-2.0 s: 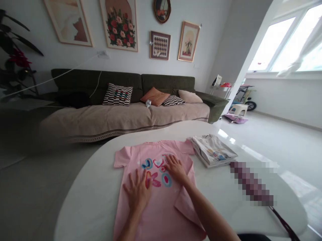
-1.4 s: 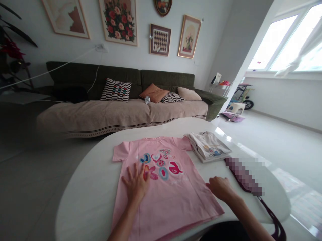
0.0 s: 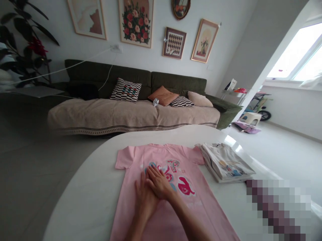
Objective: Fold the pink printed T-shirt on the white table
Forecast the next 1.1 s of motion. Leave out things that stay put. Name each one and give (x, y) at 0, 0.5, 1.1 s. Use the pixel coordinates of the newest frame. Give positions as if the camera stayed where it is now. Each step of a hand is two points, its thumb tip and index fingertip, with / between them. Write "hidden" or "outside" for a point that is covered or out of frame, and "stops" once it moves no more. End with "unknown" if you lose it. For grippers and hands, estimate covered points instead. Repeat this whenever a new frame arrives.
pink printed T-shirt: (164, 187) (160, 181) (164, 184)
right hand: (147, 181)/(147, 169) (143, 152)/(145, 145) (182, 151)/(182, 145)

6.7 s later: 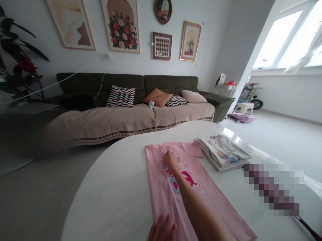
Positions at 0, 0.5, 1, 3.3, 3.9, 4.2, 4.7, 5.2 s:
pink printed T-shirt: (179, 185) (179, 184) (183, 189) (179, 186) (175, 189) (177, 192) (179, 196) (178, 196)
right hand: (169, 157)/(167, 154) (153, 165)/(155, 156) (161, 190)/(159, 175) (191, 146)/(191, 147) (166, 164)/(163, 159) (193, 193)/(192, 190) (204, 220)/(203, 224) (207, 220)/(205, 224)

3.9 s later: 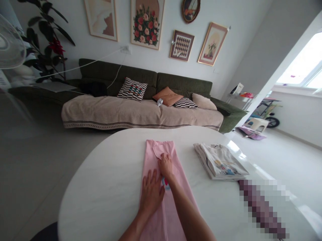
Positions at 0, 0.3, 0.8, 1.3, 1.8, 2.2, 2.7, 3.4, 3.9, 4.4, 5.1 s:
pink printed T-shirt: (165, 185) (167, 187) (168, 191) (167, 191) (166, 190) (167, 191) (166, 187) (163, 183) stops
left hand: (162, 187)/(162, 173) (163, 186)/(163, 174) (166, 187)/(163, 174) (169, 189)/(163, 174) (169, 189)/(163, 174) (171, 191)/(163, 173) (172, 197)/(163, 174) (171, 196)/(162, 173) (170, 195)/(162, 174) (166, 195)/(162, 173) (169, 195)/(162, 174)
right hand: (161, 160)/(160, 156) (181, 191)/(181, 189) (186, 217)/(184, 220) (189, 219)/(186, 221) (178, 217)/(174, 217) (186, 230)/(180, 225) (170, 174)/(169, 175) (155, 154)/(158, 152) (156, 152)/(158, 152) unknown

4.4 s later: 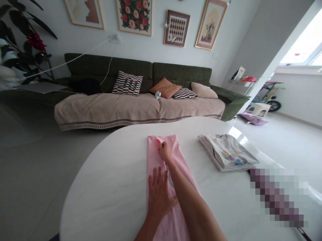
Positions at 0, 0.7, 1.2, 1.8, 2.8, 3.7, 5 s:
pink printed T-shirt: (169, 182) (168, 181) (169, 181) (170, 179) (180, 198) (195, 240) (179, 191)
left hand: (173, 194)/(167, 171) (177, 194)/(168, 171) (180, 196)/(168, 171) (178, 195)/(168, 172) (179, 230)/(171, 198) outside (155, 165)/(153, 160)

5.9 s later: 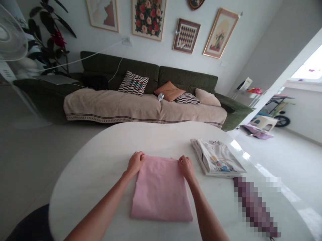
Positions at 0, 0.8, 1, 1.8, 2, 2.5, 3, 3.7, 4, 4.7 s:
left hand: (143, 157)/(145, 157) (135, 185)/(135, 178) (134, 195)/(134, 188) (133, 213)/(137, 202) (134, 218)/(136, 204) (135, 215)/(138, 209) (134, 214)/(137, 211) (132, 215)/(137, 215) (137, 205)/(140, 208) (156, 164)/(156, 157)
right hand: (182, 161)/(180, 161) (150, 178)/(152, 165) stops

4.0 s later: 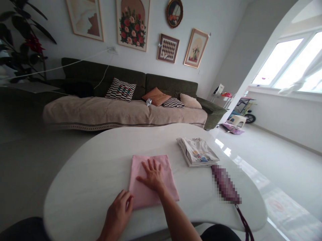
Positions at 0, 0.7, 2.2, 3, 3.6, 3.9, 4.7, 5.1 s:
pink printed T-shirt: (152, 179) (151, 182) (151, 202) (148, 153) (149, 184) (151, 185) (158, 184) (158, 183)
left hand: (132, 196)/(135, 200) (147, 162)/(147, 157) (130, 175)/(133, 170) (142, 179)/(144, 170) (136, 181)/(140, 176) (139, 196)/(143, 191) (152, 192)/(152, 179) (148, 189)/(151, 179)
right hand: (140, 177)/(144, 162) (141, 183)/(146, 165) (170, 174)/(165, 173) (184, 152)/(178, 146) (135, 215)/(132, 200) (162, 206)/(157, 197) unknown

